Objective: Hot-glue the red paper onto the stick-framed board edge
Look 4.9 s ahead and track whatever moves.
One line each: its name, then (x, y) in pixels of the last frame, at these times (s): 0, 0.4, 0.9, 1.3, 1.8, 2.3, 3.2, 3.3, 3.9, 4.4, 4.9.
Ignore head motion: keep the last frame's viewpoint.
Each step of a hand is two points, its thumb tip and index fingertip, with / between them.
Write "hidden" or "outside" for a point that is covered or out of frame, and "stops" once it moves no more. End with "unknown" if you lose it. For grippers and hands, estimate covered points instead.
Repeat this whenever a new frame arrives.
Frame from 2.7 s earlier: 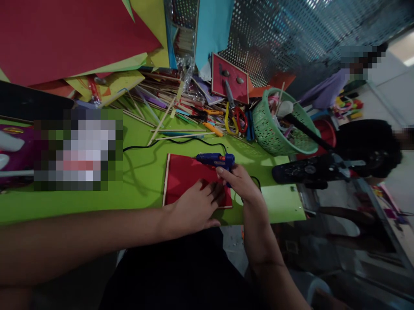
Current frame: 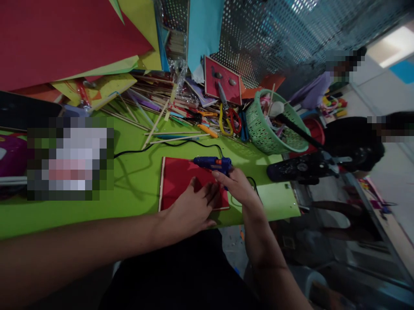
right hand: (212, 172)/(209, 174) (214, 172)/(212, 174) (214, 172)/(212, 176) (216, 171)/(213, 173) (217, 170)/(214, 175) (212, 171)/(209, 173) (217, 171)/(216, 177) (218, 171)/(217, 178) (219, 172)/(218, 177) (219, 171)/(215, 172) (219, 171)/(215, 171)

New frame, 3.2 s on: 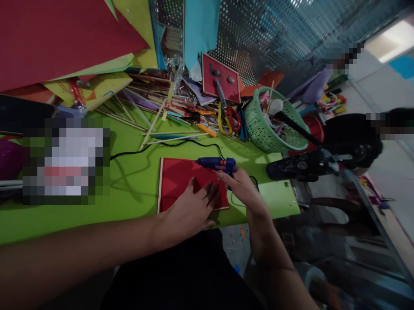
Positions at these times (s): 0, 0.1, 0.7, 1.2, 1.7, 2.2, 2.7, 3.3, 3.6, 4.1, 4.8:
blue hot glue gun: (220, 164) (220, 164) (222, 164) (222, 164) (222, 164) (224, 164) (226, 165) (228, 165) stops
right hand: (216, 171)/(215, 177) (217, 171)/(217, 178) (218, 172)/(217, 177) (217, 171)/(214, 172) (218, 171)/(214, 171) (221, 171)/(218, 175) (223, 171)/(222, 178) (224, 171)/(223, 176) (225, 171)/(222, 175) (227, 172)/(224, 176) (228, 172)/(227, 179)

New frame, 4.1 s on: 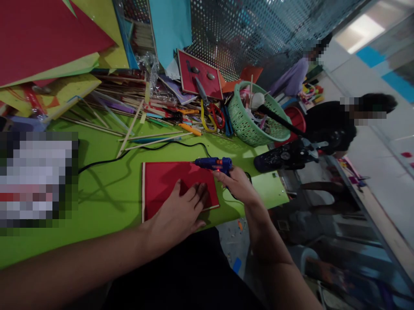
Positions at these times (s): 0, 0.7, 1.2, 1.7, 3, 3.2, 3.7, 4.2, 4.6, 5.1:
blue hot glue gun: (216, 164) (217, 164) (223, 164) (221, 165) (223, 165) stops
right hand: (213, 171)/(212, 175) (214, 170)/(215, 177) (220, 170)/(221, 179) (217, 171)/(220, 179) (220, 171)/(219, 176) (218, 171)/(218, 175) (221, 170)/(221, 175) stops

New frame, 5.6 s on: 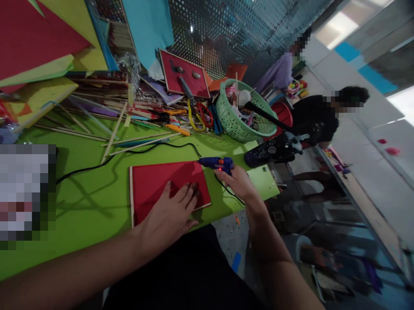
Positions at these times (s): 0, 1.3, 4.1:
blue hot glue gun: (219, 164) (215, 164) (205, 121)
left hand: (197, 217)/(197, 196) (196, 217)/(197, 196) (219, 153)/(208, 147)
right hand: (214, 170)/(215, 174) (212, 170)/(211, 173) (212, 130)/(191, 129)

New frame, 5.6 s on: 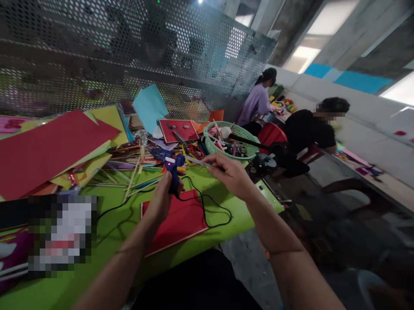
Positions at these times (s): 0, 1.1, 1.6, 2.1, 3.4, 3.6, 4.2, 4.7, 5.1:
blue hot glue gun: (171, 162) (170, 160) (170, 160) (176, 163) (171, 162) (166, 162) (204, 182) (226, 180) (211, 189)
red stick-framed board: (174, 220) (174, 220) (174, 220) (174, 220) (174, 220) (174, 220) (174, 220) (174, 217) (163, 222)
long translucent glue stick: (199, 163) (199, 167) (199, 168) (203, 170) (212, 174) (225, 179) (253, 219) (271, 195) (259, 204)
left hand: (170, 170)/(182, 175) (172, 173)/(182, 176) (176, 174)/(182, 177) (181, 179)/(186, 181) (177, 175)/(184, 180) (172, 174)/(182, 178) (206, 198)/(217, 204) (200, 225)/(199, 205) (191, 233)/(189, 209)
right hand: (207, 166)/(202, 163) (206, 172)/(202, 168) (205, 173)/(200, 170) (205, 171)/(201, 170) (215, 179)/(210, 165) (204, 215)/(199, 207) (203, 195)/(197, 194) (224, 191)/(220, 190) (208, 195)/(208, 197)

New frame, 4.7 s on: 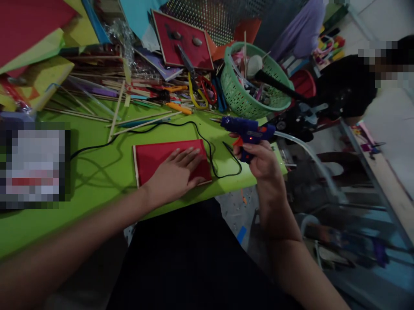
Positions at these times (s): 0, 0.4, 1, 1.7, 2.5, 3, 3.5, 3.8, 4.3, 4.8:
blue hot glue gun: (248, 130) (222, 140) (211, 145) (212, 145) (212, 145) (214, 145) (211, 145) (210, 145) (214, 144) (207, 145)
red stick-framed board: (171, 166) (159, 170) stops
long translucent glue stick: (314, 156) (287, 165) (280, 165) (279, 160) (281, 163) (285, 165) (282, 165) (280, 165) (285, 167) (277, 165)
left hand: (202, 177)/(202, 157) (191, 183)/(190, 160) (199, 188)/(199, 162) (199, 188)/(198, 162) stops
right hand: (241, 144)/(234, 143) (218, 147)/(215, 149) (206, 152)/(207, 155) (206, 152)/(208, 156) (207, 152)/(212, 158) (209, 151)/(213, 158) (206, 152)/(210, 158) (205, 152)/(208, 157) (211, 151)/(215, 159) (203, 152)/(207, 159)

